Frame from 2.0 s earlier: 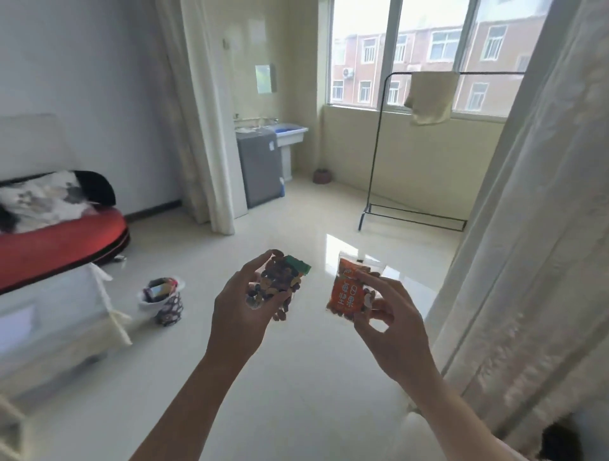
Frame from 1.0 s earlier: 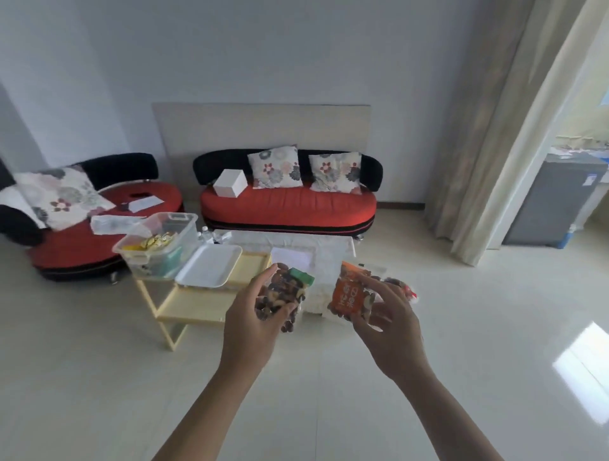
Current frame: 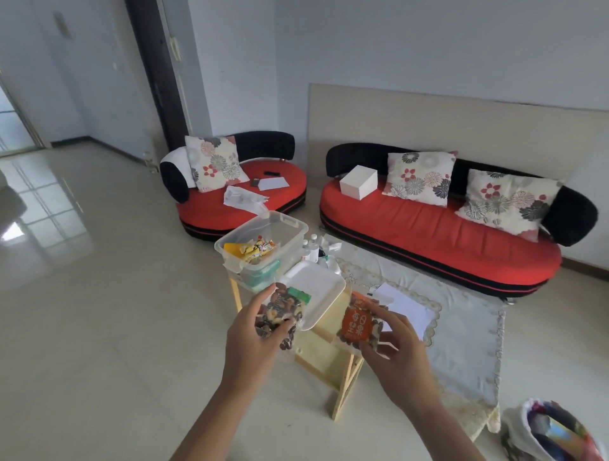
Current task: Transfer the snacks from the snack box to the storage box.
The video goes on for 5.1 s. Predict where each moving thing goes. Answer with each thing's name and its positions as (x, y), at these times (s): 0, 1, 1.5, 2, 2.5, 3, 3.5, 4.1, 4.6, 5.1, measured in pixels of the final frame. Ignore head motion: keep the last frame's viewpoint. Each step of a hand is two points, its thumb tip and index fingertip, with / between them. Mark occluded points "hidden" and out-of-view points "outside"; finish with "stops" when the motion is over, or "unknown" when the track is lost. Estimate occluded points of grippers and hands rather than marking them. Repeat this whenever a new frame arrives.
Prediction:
green-topped mixed nut packet: (284, 312) (291, 253) (309, 253) (308, 270) (309, 276) (310, 274) (310, 273) (310, 273) (310, 273) hidden
orange nut packet: (362, 322) (323, 266) (334, 263) (327, 278) (325, 283) (326, 280) (325, 281) (325, 281) (325, 281) hidden
left hand: (293, 322)/(278, 288) (295, 259)/(293, 241) (313, 255)/(310, 242) (311, 271)/(308, 261) (309, 278)/(307, 266) (311, 275)/(306, 265) (327, 250)/(327, 238) (324, 227)/(335, 212) (353, 272)/(384, 250) outside
right hand: (363, 344)/(366, 307) (321, 278)/(326, 256) (333, 271)/(337, 256) (327, 285)/(330, 272) (323, 290)/(329, 278) (325, 286)/(333, 276) (339, 241)/(352, 239) (337, 228)/(363, 229) (348, 268)/(396, 277) outside

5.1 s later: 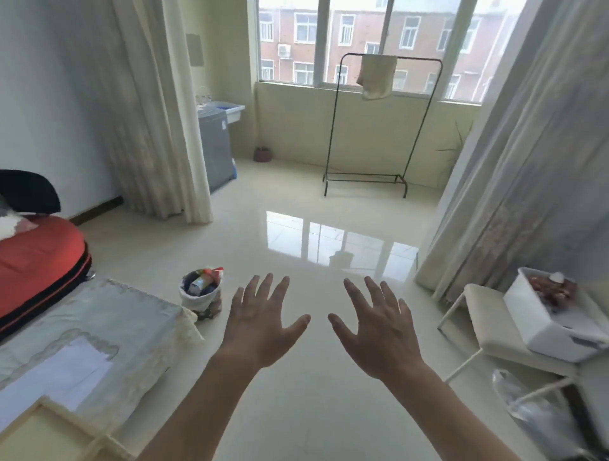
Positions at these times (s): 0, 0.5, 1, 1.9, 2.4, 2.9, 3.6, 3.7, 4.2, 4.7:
left hand: (308, 309)/(286, 269) (527, 329)/(505, 279) (583, 294)/(569, 260) (593, 268)/(584, 247) outside (608, 278)/(602, 264) (575, 319)/(579, 310) (572, 324)/(579, 315) (568, 330)/(577, 324) (566, 336)/(577, 328)
right hand: (334, 312)/(348, 276) (574, 345)/(583, 324) outside outside outside outside (588, 308)/(595, 302) (585, 313)/(590, 306) (569, 309)/(573, 302) (564, 306)/(568, 302)

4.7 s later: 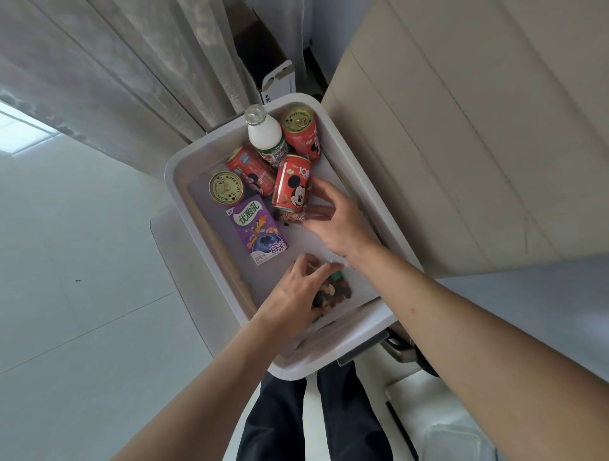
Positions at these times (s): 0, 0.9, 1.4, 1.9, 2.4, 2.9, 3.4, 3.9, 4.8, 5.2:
green-topped mixed nut packet: (329, 292) (327, 293) (308, 275) (152, 147) hidden hidden hidden hidden hidden hidden
orange nut packet: (304, 211) (316, 213) (350, 215) hidden hidden hidden hidden hidden hidden hidden
left hand: (320, 312)/(337, 262) (313, 304)/(334, 266) (297, 294)/(316, 243) unknown
right hand: (299, 223)/(308, 183) (309, 231)/(314, 196) (349, 247)/(353, 198) unknown

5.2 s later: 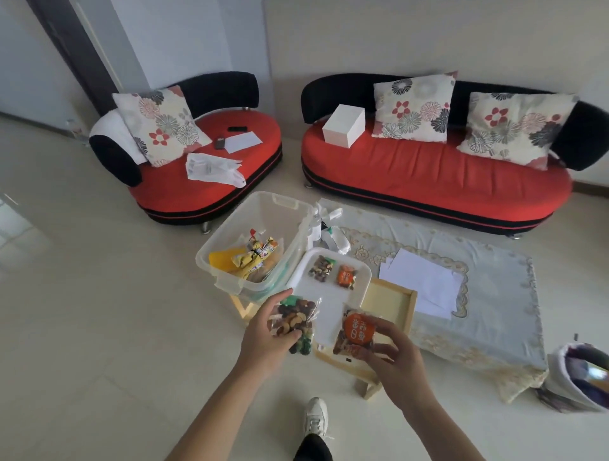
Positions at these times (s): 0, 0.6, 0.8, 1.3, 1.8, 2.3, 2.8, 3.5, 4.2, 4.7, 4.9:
green-topped mixed nut packet: (294, 322) (314, 282) (311, 293) (309, 308) (309, 307) (311, 311) (311, 311) hidden hidden hidden hidden
orange nut packet: (356, 332) (351, 279) (345, 288) (337, 300) (333, 303) (332, 306) (332, 306) hidden hidden hidden hidden
left hand: (298, 335)/(294, 292) (316, 284)/(319, 256) (312, 292)/(317, 268) (310, 307)/(316, 285) (310, 305)/(312, 284) (321, 292)/(318, 270) (365, 233)/(360, 221) (547, 236)/(535, 204) unknown
right hand: (364, 356)/(364, 324) (349, 292)/(355, 272) (342, 299)/(349, 281) (333, 308)/(340, 295) (332, 312)/(335, 300) (338, 298)/(347, 283) (369, 248)/(388, 241) (566, 258)/outside unknown

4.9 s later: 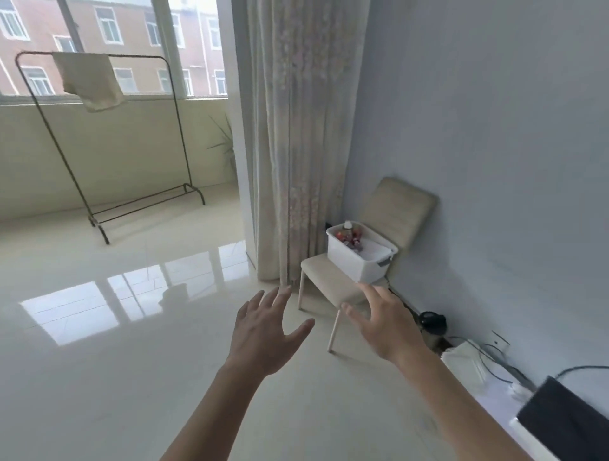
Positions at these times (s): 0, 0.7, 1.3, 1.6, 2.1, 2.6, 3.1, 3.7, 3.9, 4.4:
left hand: (310, 316)/(289, 280) (320, 256)/(312, 236) (375, 217)/(363, 204) (372, 210)/(363, 199) (355, 200)/(353, 192) (343, 222)/(342, 214) (344, 234)/(343, 227) stops
right hand: (346, 302)/(358, 284) (357, 263)/(371, 252) (398, 217)/(404, 216) (391, 214)/(397, 210) (371, 198)/(377, 193) (361, 215)/(366, 211) (354, 233)/(358, 229) (354, 242)/(356, 236) stops

